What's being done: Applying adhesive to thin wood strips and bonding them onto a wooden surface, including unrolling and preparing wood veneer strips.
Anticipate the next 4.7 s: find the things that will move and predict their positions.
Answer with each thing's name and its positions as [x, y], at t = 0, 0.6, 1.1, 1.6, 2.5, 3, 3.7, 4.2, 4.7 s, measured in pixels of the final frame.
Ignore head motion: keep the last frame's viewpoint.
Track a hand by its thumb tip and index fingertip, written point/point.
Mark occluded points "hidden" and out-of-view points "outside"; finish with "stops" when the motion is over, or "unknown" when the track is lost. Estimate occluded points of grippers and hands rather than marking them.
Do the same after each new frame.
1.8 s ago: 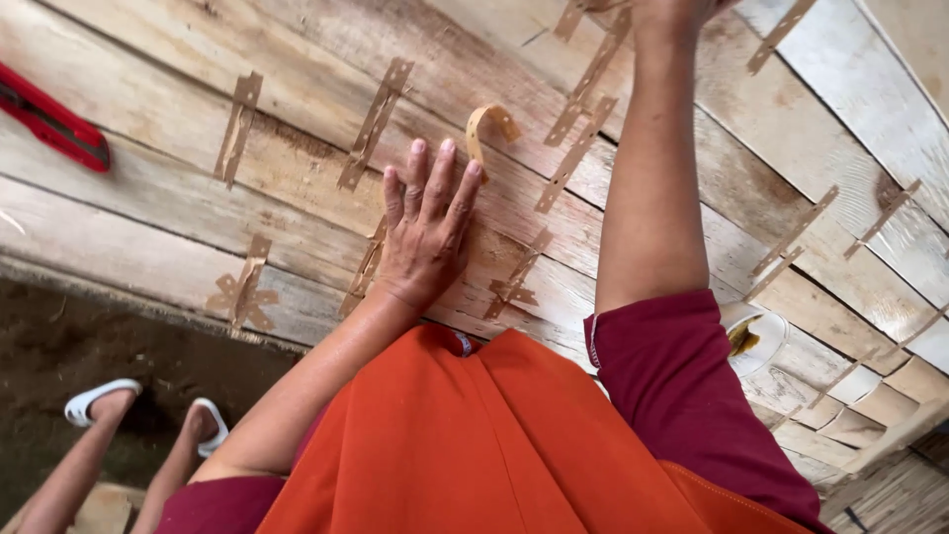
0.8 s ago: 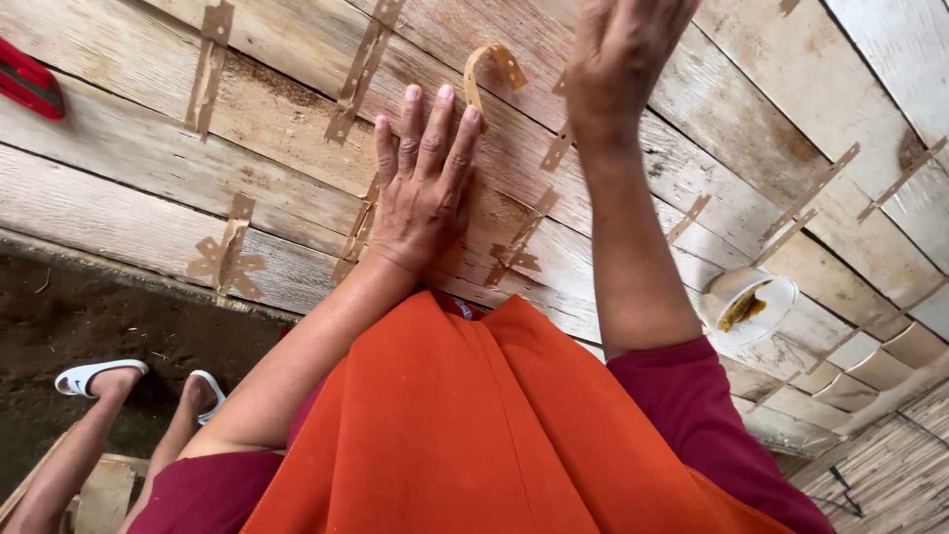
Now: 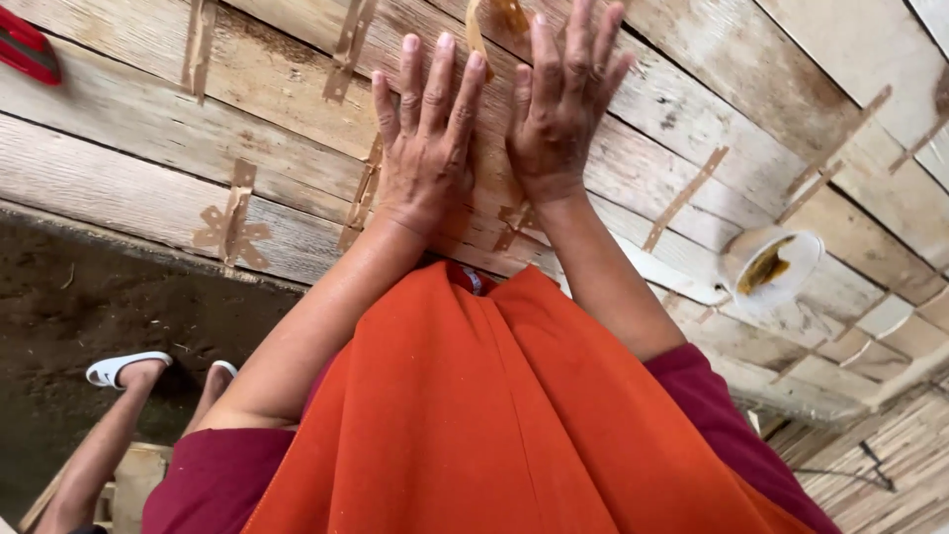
short perforated brown tape strip: [477, 15] hidden hidden [546, 96] [644, 128] [644, 129] [641, 130] [639, 149] [635, 152]
left hand: [471, 116]/[476, 59] [469, 115]/[472, 55] [469, 97]/[457, 51] [540, 160]/[538, 120] [607, 218]/[630, 161] [609, 216]/[630, 157] [602, 217]/[631, 159] [614, 216]/[637, 158] [611, 211]/[632, 155]
right hand: [528, 65]/[536, 14] [499, 198]/[556, 135] [496, 218]/[554, 168] [673, 242]/[693, 235] [635, 243]/[674, 241] [697, 159]/[727, 169] [675, 181]/[715, 148] [632, 228]/[711, 191] [664, 235]/[724, 209]

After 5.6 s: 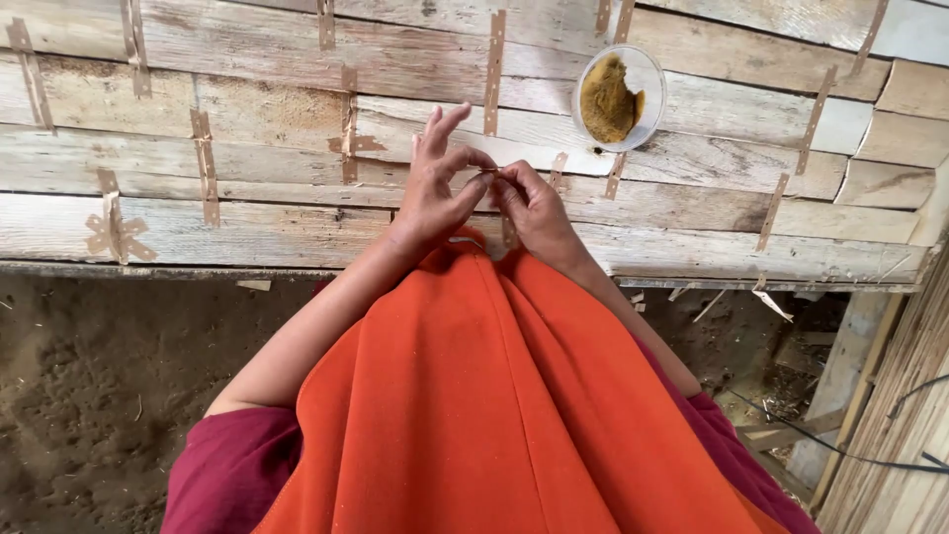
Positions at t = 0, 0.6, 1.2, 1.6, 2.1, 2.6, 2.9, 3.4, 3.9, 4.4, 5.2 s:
short perforated brown tape strip: [495, 175] [502, 146] [501, 169] [495, 165] [498, 171] [502, 173] [505, 170] [510, 197] [532, 136] stops
left hand: [482, 175]/[492, 170] [447, 175]/[498, 122] [495, 183]/[512, 124] [489, 184]/[505, 125] [481, 176]/[509, 138] [488, 188]/[506, 140] [480, 178]/[505, 141] [479, 181]/[503, 145] [458, 156]/[493, 147] [496, 128]/[473, 56] [511, 156]/[500, 98]
right hand: [498, 181]/[491, 185] [495, 149]/[493, 159] [488, 154]/[480, 157] [493, 157]/[489, 156] [490, 159]/[495, 163] [488, 167]/[491, 168] [488, 164]/[490, 165] [481, 186]/[490, 187] [503, 149]/[523, 141] [489, 144]/[518, 140] [529, 152]/[523, 127]

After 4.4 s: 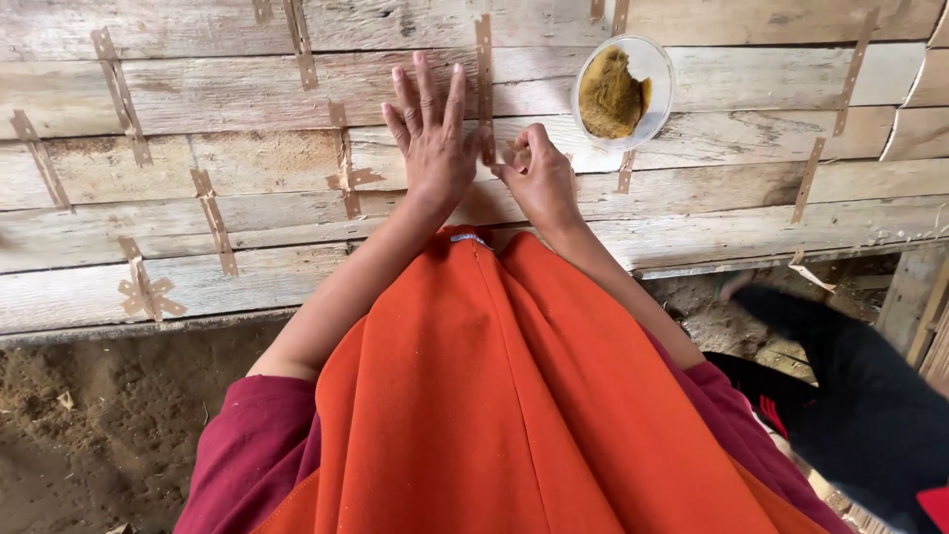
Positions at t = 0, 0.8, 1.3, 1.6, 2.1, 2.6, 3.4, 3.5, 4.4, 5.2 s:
short perforated brown tape strip: [519, 153] [517, 165] [566, 182] [633, 146] hidden hidden [618, 99] [631, 95] [578, 183] hidden
left hand: [493, 131]/[458, 63] [507, 173]/[490, 111] [553, 197]/[541, 146] [602, 160]/[578, 99] [615, 100]/[625, 12] [586, 106]/[598, 17] [566, 97]/[574, 41] [586, 97]/[581, 32] [385, 292]/[362, 262] [45, 378]/outside
right hand: [485, 156]/[515, 148] [525, 172]/[515, 145] [586, 163]/[572, 151] [691, 114]/[697, 90] [613, 96]/[654, 28] [605, 92]/[642, 42] [615, 93]/[644, 25] [617, 91]/[644, 24] [417, 223]/[406, 211] [50, 380]/[31, 373]

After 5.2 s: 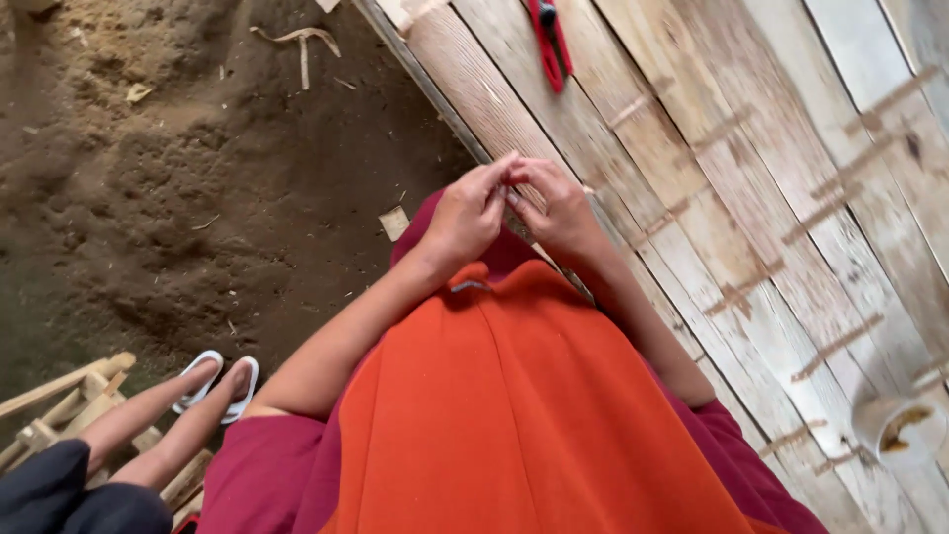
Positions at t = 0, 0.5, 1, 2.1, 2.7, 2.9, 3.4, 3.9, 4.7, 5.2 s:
left hand: [502, 190]/[519, 155] outside outside outside outside outside outside outside outside outside
right hand: [507, 196]/[509, 182] outside outside outside outside outside outside outside outside outside

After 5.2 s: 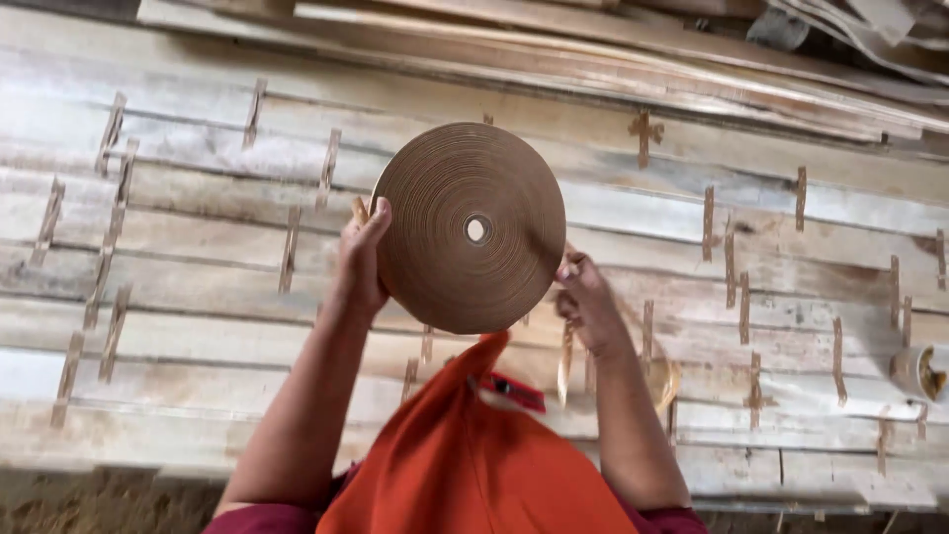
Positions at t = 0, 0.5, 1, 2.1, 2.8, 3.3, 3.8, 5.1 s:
large roll of brown tape: [470, 228] outside outside hidden hidden hidden hidden hidden
long perforated brown tape strip: [566, 356] [506, 162] [483, 148] [686, 400] [859, 525] outside outside outside
left hand: [387, 197]/[394, 196] [456, 54]/[427, 38] outside [651, 443]/[645, 464] outside outside outside outside
right hand: [559, 262]/[568, 256] [535, 43]/[557, 47] [521, 10]/[537, 4] [769, 406]/[778, 368] outside outside outside outside

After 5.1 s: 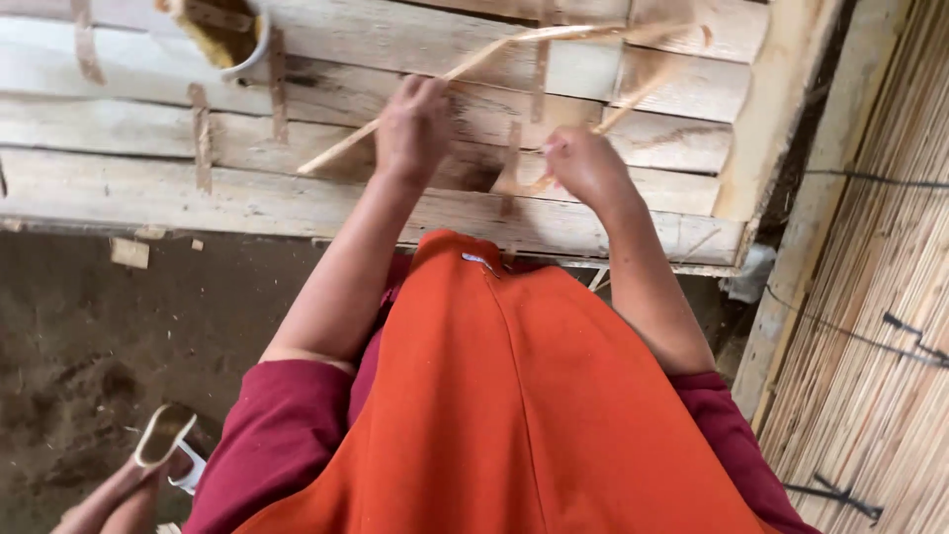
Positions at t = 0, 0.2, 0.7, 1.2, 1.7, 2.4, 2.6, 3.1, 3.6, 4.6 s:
short perforated brown tape strip: [212, 15] [212, 15] [212, 15] [204, 13] [185, 5] [233, 19] [237, 28] [242, 38] outside [723, 77]
clear plastic cup with yellow sponge: [218, 30] [218, 30] [218, 30] [218, 30] [218, 30] [248, 23] [245, 21] [280, 31] [235, 8] [298, 25]
left hand: [427, 108]/[439, 99] [391, 90]/[401, 70] [199, 7]/outside [188, 10]/outside outside [227, 40]/outside [255, 52]/outside [264, 60]/[228, 7] [302, 52]/[284, 5] [415, 29]/outside
right hand: [556, 151]/[545, 158] [525, 87]/[513, 80] [249, 36]/[230, 16] [251, 34]/[235, 4] [245, 22]/[211, 9] [277, 29]/[266, 8] [272, 31]/[266, 8] [278, 37]/[277, 43] outside [707, 88]/[709, 94]

